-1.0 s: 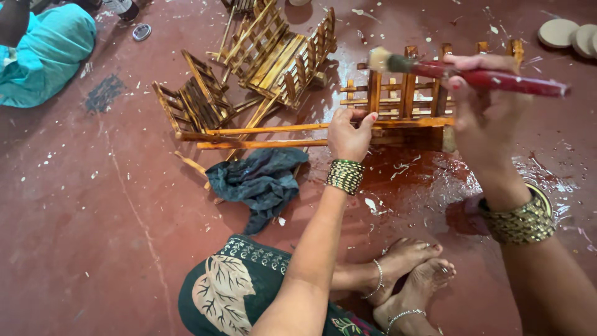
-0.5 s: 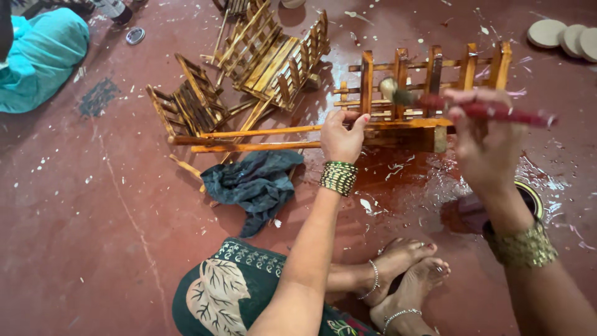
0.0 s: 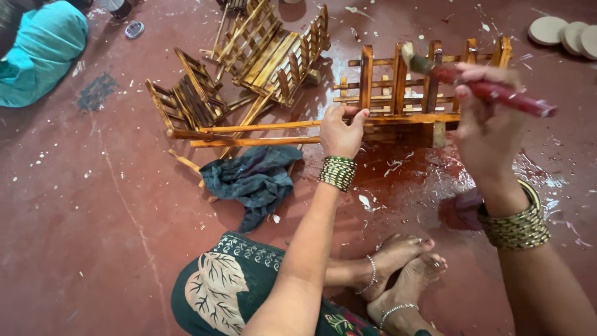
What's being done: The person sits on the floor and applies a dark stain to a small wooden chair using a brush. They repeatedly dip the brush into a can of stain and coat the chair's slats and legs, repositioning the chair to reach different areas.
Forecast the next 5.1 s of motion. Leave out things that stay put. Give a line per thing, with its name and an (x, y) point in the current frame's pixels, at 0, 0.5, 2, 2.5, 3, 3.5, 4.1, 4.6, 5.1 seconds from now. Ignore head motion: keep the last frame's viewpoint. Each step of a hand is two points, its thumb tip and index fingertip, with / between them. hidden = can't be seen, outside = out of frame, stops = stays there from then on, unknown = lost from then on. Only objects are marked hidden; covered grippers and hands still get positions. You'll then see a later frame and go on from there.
small wooden slatted cart-like chair with long poles: (397, 101) (398, 101) (397, 106) (397, 104) (396, 104) (396, 107) (397, 109) (390, 109) (379, 107)
red-handled paintbrush: (476, 84) (519, 82) (484, 136) outside (510, 118) (520, 112) (561, 114) (583, 101) (588, 109)
left hand: (366, 111)/(354, 113) (365, 111)/(354, 113) (365, 111)/(353, 116) (365, 113)/(354, 118) (364, 112)/(353, 117) (364, 116)/(353, 120) (363, 117)/(351, 120) (357, 116)/(347, 119) (347, 116)/(337, 119)
right hand: (462, 85)/(474, 76) (503, 83)/(514, 78) (464, 138)/(472, 129) outside (494, 113)/(505, 103) (503, 110)/(511, 100) (535, 109)/(546, 102) (569, 93)/(578, 88) (579, 102)/(588, 99)

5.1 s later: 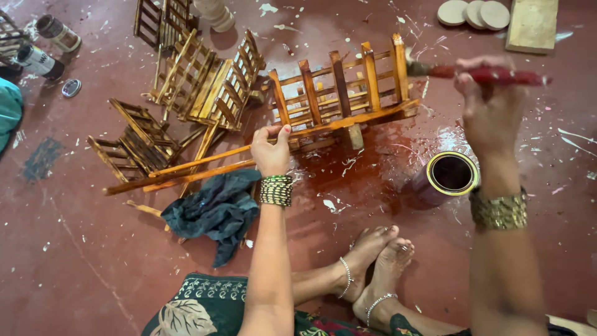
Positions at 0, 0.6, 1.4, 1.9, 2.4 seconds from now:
small wooden slatted cart-like chair with long poles: (314, 112) (320, 111) (325, 110) (331, 110) (313, 104)
red-handled paintbrush: (476, 75) (500, 83) (454, 96) (462, 90) (374, 119)
left hand: (287, 127)/(279, 132) (291, 125)/(283, 130) (297, 124)/(289, 131) (304, 123)/(296, 130) (292, 126)/(284, 131)
right hand: (467, 70)/(473, 66) (483, 82)/(487, 78) (438, 96)/(443, 94) (457, 85)/(463, 77) (367, 120)/(371, 109)

